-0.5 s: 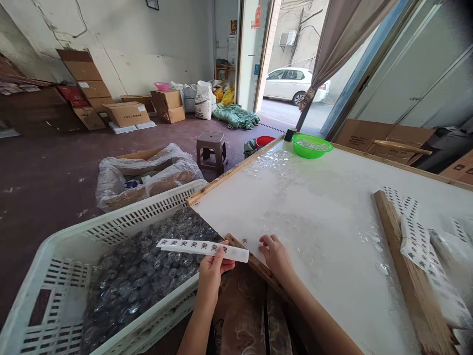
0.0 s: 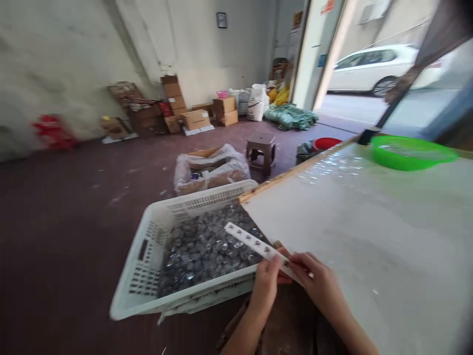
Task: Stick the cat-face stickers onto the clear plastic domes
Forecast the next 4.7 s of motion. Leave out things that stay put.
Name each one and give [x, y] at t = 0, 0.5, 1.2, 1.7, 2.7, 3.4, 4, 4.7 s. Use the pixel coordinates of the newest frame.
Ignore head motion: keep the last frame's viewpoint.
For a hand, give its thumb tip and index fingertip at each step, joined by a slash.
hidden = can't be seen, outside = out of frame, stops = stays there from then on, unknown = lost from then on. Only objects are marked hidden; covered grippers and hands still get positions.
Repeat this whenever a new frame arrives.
left hand: [279, 255]/[285, 251] [275, 250]/[279, 248] [270, 247]/[272, 246] [270, 247]/[272, 246] [271, 249]/[274, 249] [269, 248]/[271, 247] [274, 250]/[269, 241] [272, 249]/[274, 254]
right hand: [292, 265]/[288, 264] [336, 241]/[337, 245] [316, 241]/[317, 244] [313, 247]/[313, 249] [284, 255]/[279, 256] [320, 234]/[321, 237] [294, 233]/[292, 229] [321, 243]/[323, 247]

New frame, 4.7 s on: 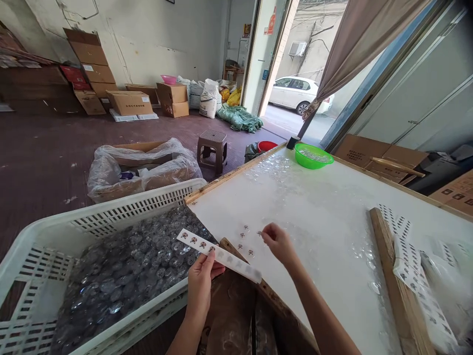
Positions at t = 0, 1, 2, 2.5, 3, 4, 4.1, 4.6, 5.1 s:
white cat-face sticker strip: [220, 254] [229, 261] [235, 263] [236, 264] [235, 270] [222, 297] stops
left hand: [218, 252]/[220, 256] [225, 254]/[225, 250] [223, 254]/[226, 255] [223, 255]/[226, 254] [222, 254]/[224, 252] [233, 263]/[234, 267] [230, 260]/[230, 265] [236, 264]/[234, 272] [237, 263]/[234, 273]
right hand: [261, 235]/[263, 239] [245, 237]/[244, 235] [272, 248]/[273, 251] [270, 250]/[268, 251] [267, 250]/[268, 252] [244, 267]/[248, 270] [249, 262]/[251, 268] [241, 264]/[245, 268] [240, 263]/[243, 268]

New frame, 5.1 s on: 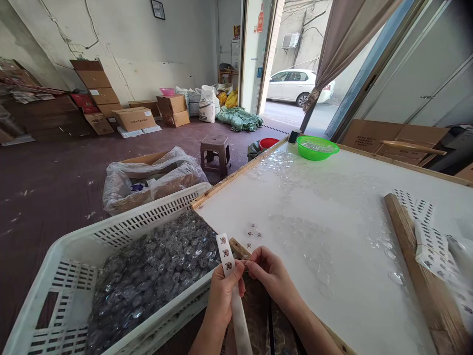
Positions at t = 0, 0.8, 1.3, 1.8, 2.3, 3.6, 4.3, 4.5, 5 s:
white cat-face sticker strip: [235, 297] [233, 291] [244, 277] [263, 283] [262, 276] [261, 277] [269, 287] stops
left hand: [244, 262]/[244, 272] [228, 255]/[235, 255] [230, 253]/[234, 251] [248, 259]/[250, 252] [246, 262]/[245, 257] [239, 255]/[240, 253] [250, 262]/[253, 264] [243, 259]/[247, 256] [240, 256]/[241, 255]
right hand: [248, 261]/[251, 267] [272, 245]/[272, 245] [245, 274]/[244, 263] [256, 269]/[253, 264] [258, 269]/[253, 266] [289, 249]/[286, 250] [260, 260]/[257, 253] [255, 265]/[253, 264] [278, 238]/[279, 242]

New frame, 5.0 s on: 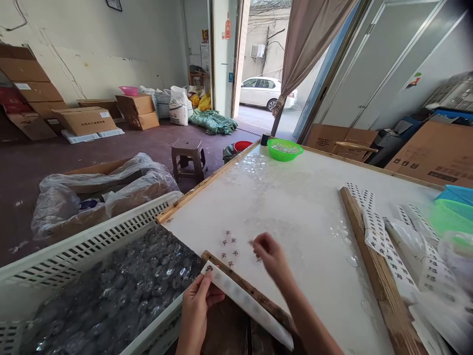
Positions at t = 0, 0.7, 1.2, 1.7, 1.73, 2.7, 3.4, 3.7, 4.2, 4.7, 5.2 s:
white cat-face sticker strip: [245, 301] [241, 297] [247, 307] [216, 274] [216, 275] [238, 297] [235, 298] [237, 302] [235, 302] [247, 303] [226, 334]
left hand: [214, 272]/[216, 269] [210, 271]/[215, 267] [217, 274]/[222, 274] [229, 283]/[228, 271] [228, 282]/[228, 271] [222, 277]/[223, 272] [221, 278]/[222, 272] [214, 276]/[215, 270] [215, 276]/[213, 267] [228, 268]/[230, 270] [249, 291]/[248, 305]
right hand: [253, 245]/[254, 249] [256, 244]/[256, 246] [232, 261]/[230, 257] [223, 275]/[221, 276] [224, 270]/[223, 273] [253, 235]/[251, 236] [244, 238]/[241, 237] [251, 266]/[248, 249] [242, 261]/[236, 256] [246, 301]/[236, 297] [264, 268]/[258, 270]

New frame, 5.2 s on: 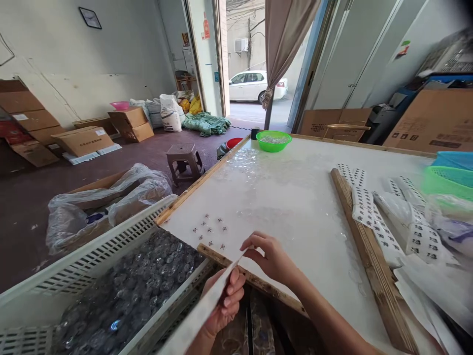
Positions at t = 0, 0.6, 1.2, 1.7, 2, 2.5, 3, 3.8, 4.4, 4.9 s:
white cat-face sticker strip: [207, 304] [228, 266] [295, 243] outside outside outside stops
white cat-face sticker strip: hidden hidden [219, 259] [222, 255] [223, 253] [225, 250] [222, 254] [216, 254] [203, 257] [202, 260]
left hand: [233, 271]/[233, 283] [241, 269]/[241, 274] [234, 267]/[232, 263] unknown
right hand: [247, 250]/[242, 253] [246, 272]/[246, 271] [291, 248]/[291, 256] outside outside [289, 283]/[286, 269] [269, 276]/[265, 275] [291, 261]/[292, 264] [259, 255]/[256, 254] [247, 269]/[241, 267]

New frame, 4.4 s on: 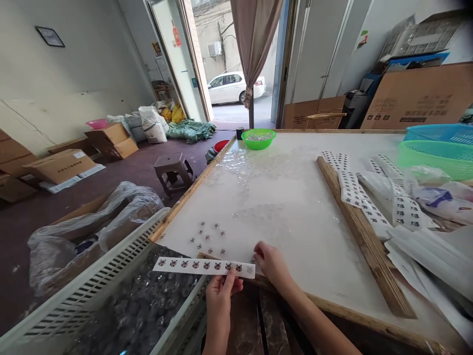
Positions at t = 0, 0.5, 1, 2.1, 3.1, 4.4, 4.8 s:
white cat-face sticker strip: [205, 266] [203, 270] [208, 267] [205, 268] [216, 268] [219, 271] [228, 270]
left hand: [235, 269]/[235, 269] [239, 272]/[240, 278] [237, 270]/[239, 275] [233, 271]/[238, 273] [234, 268]/[234, 267] [233, 271]/[237, 269] [234, 270]/[240, 272]
right hand: [261, 254]/[258, 253] [250, 270]/[245, 270] [289, 241]/[291, 244] [247, 255]/[243, 254] [292, 230]/[296, 235] [247, 268]/[243, 266] [250, 273]/[247, 274]

